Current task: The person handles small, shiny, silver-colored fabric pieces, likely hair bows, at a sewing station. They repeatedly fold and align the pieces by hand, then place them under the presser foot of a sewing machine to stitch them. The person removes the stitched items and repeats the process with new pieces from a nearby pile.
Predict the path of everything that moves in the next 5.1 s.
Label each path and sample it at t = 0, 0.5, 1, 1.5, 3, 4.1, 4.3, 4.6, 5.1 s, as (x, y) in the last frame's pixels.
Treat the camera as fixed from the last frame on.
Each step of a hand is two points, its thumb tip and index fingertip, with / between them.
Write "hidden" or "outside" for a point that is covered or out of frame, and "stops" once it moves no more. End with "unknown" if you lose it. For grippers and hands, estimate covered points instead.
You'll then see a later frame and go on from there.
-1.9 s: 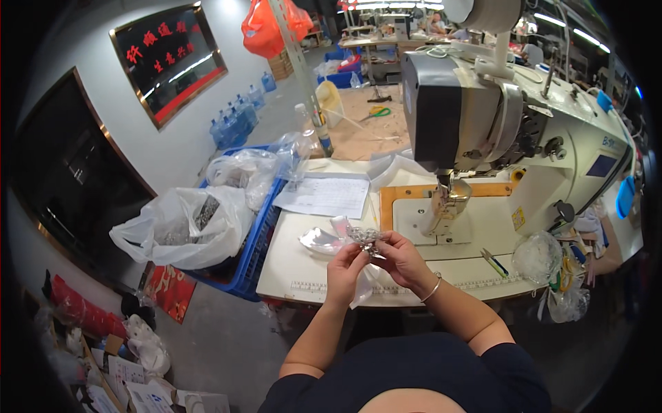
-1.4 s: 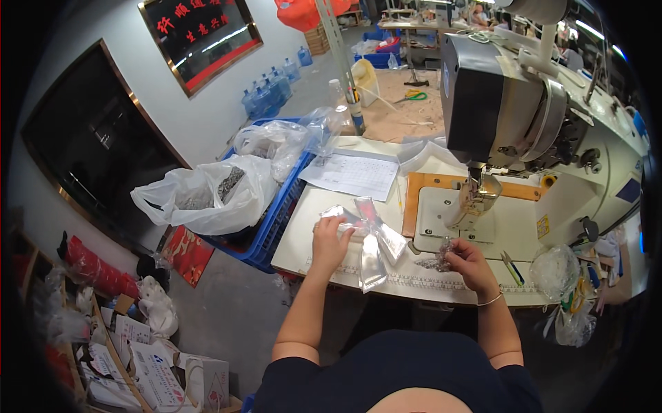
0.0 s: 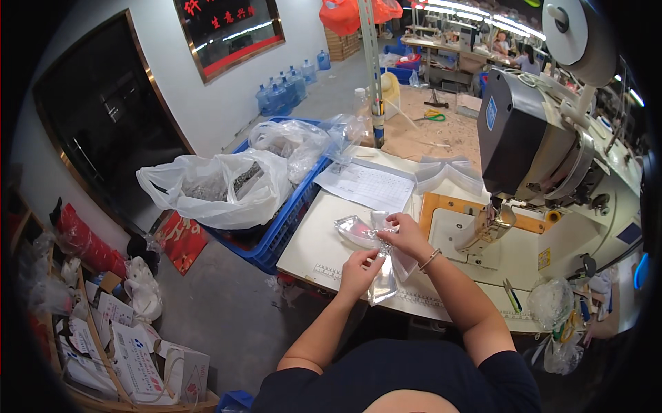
silver rhinestone butterfly ornament: (384, 249) (382, 249) (385, 247) (391, 233) (369, 278) (453, 298) (461, 297) (462, 305) (456, 313)
single clear plastic strip: hidden hidden hidden hidden (366, 290) (447, 299) (454, 298) (448, 306) (447, 312)
stack of glossy clear plastic strips: (380, 253) (378, 251) (379, 248) (379, 251) (361, 256) (363, 236) stops
left hand: (382, 261)/(379, 251) (389, 256)/(381, 252) (390, 258)/(382, 249) (390, 261)/(381, 247) (374, 251)/(366, 257) (441, 284)/(448, 282) (452, 268)/(453, 261) (429, 273)/(444, 289) (430, 301)/(436, 288)
right hand: (381, 236)/(391, 219) (379, 235)/(392, 222) (387, 240)/(398, 224) (389, 219)/(385, 211) (380, 283)/(377, 272) (461, 306)/(463, 298) (470, 305)/(470, 297) (475, 308)/(472, 301) (472, 317)/(473, 309)

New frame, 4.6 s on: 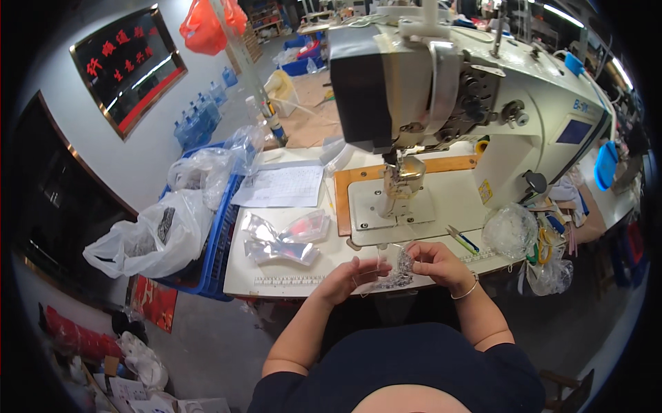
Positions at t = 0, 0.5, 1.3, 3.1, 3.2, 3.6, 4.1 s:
silver rhinestone butterfly ornament: (399, 272) (403, 278) (410, 259) (387, 261) stops
single clear plastic strip: (388, 276) (393, 281) (398, 266) (390, 274) (390, 274) (384, 266) (386, 264)
left hand: (356, 251)/(382, 260) (371, 276)/(375, 262) (367, 252)/(369, 240) (368, 263)/(376, 243) (368, 262)/(376, 243) (347, 267)/(367, 240) (379, 265)/(376, 245)
right hand: (414, 270)/(409, 264) (421, 277)/(418, 270) (421, 246)/(416, 233) (408, 247)/(409, 227) (408, 248)/(410, 227) (414, 246)/(411, 243) (403, 257)/(401, 252)

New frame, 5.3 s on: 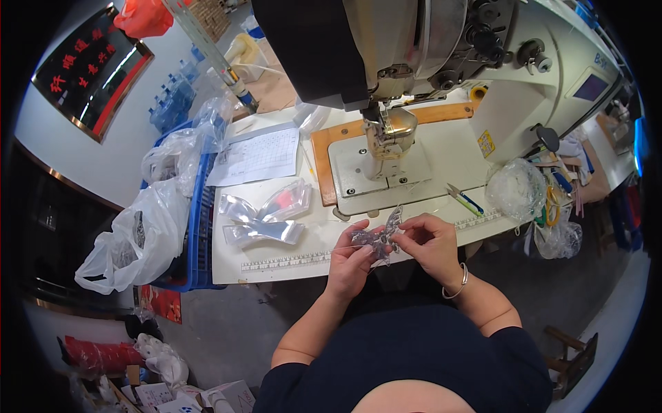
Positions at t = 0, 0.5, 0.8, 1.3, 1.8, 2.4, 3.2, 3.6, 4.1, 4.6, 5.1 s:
silver rhinestone butterfly ornament: (381, 237) (378, 239) (378, 237) (384, 233) (387, 228) (368, 247) (359, 235) (356, 235) (354, 244) (355, 242) (369, 241)
single clear plastic strip: (384, 245) (382, 245) (385, 242) (387, 279) (388, 245) (379, 264) (368, 246) (365, 248) (362, 252) (356, 248) (370, 245)
left hand: (368, 247)/(366, 221) (374, 247)/(370, 228) (373, 243)/(366, 227) (374, 251)/(379, 238) (354, 224)/(358, 212) (356, 249)/(356, 244) (360, 242)/(351, 226) (354, 243)/(347, 233) (357, 254)/(347, 237) (346, 243)/(338, 228) (361, 243)/(354, 227)
right hand: (397, 237)/(403, 228) (393, 239)/(399, 232) (407, 228)/(414, 212) (390, 234)/(384, 230) (396, 217)/(390, 216) (369, 246)/(374, 240) (375, 241)/(359, 216) (372, 242)/(358, 217) (373, 249)/(357, 222) (377, 230)/(373, 184) (409, 243)/(389, 226)

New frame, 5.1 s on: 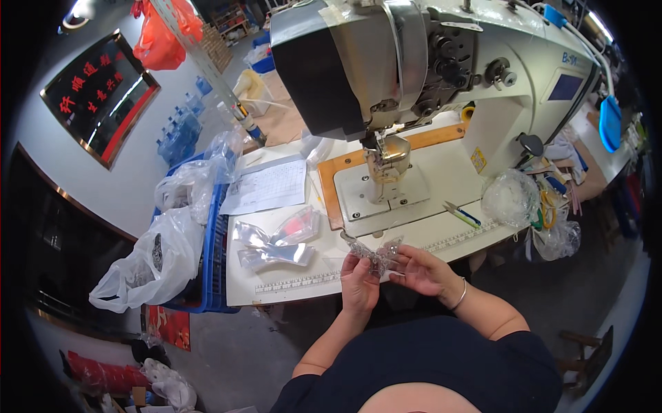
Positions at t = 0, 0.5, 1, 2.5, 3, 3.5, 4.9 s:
silver rhinestone butterfly ornament: (375, 257) (384, 253) (388, 250) (389, 251) (389, 252) (388, 262) (391, 258)
single clear plastic strip: (376, 261) (385, 257) (389, 255) (390, 256) (389, 257) (389, 265) (391, 262)
left hand: (368, 260)/(361, 246) (374, 257)/(367, 245) (380, 259)/(369, 242) (379, 261)/(371, 242) (375, 260)/(371, 242) (367, 269)/(364, 258) (351, 274)/(356, 261)
right hand: (412, 256)/(392, 243) (398, 251)/(400, 241) (401, 250)/(404, 241) (404, 249)/(404, 239) (404, 249)/(405, 241) (406, 260)/(406, 248) (406, 255)/(407, 244)

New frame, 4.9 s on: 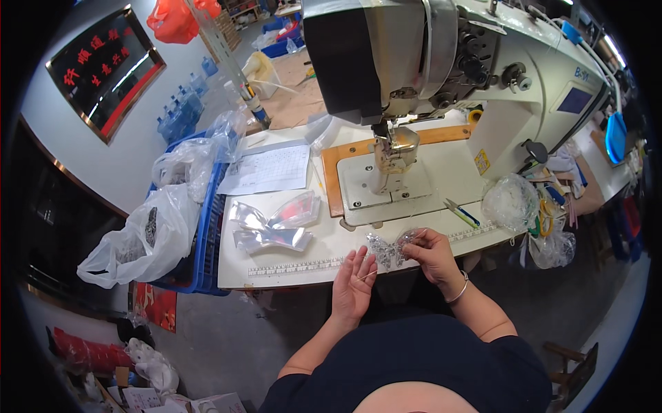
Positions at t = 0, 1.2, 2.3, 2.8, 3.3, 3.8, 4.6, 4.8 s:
single clear plastic strip: (390, 254) (388, 251) (385, 252) (385, 251) (383, 250) (385, 270) (383, 261) (380, 264)
left hand: (348, 262)/(354, 250) (378, 258)/(369, 240) (376, 260)/(365, 241) (374, 256)/(364, 239) (378, 257)/(369, 242) (376, 275)/(373, 275) (374, 261)/(370, 250) (374, 260)/(367, 248)

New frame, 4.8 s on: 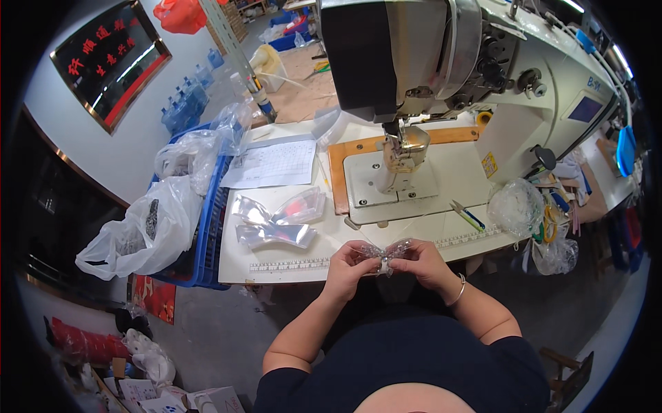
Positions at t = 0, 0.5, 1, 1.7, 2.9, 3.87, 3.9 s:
silver rhinestone butterfly ornament: (384, 255) (385, 255) (377, 251) (378, 259) (395, 251) (397, 241) (396, 241)
single clear plastic strip: (384, 264) (385, 264) (385, 263) (385, 273) (406, 264) (405, 256) (405, 256)
left hand: (377, 260)/(371, 248) (378, 259)/(370, 243) (360, 246)/(355, 218) (382, 263)/(386, 255) (388, 247)/(374, 217) (388, 253)/(386, 237) (388, 253)/(387, 238)
right hand: (393, 262)/(389, 251) (391, 258)/(389, 251) (400, 255)/(396, 250) (405, 269)/(397, 267) (404, 253)/(406, 252) (406, 238)/(409, 244) (405, 238)/(409, 243)

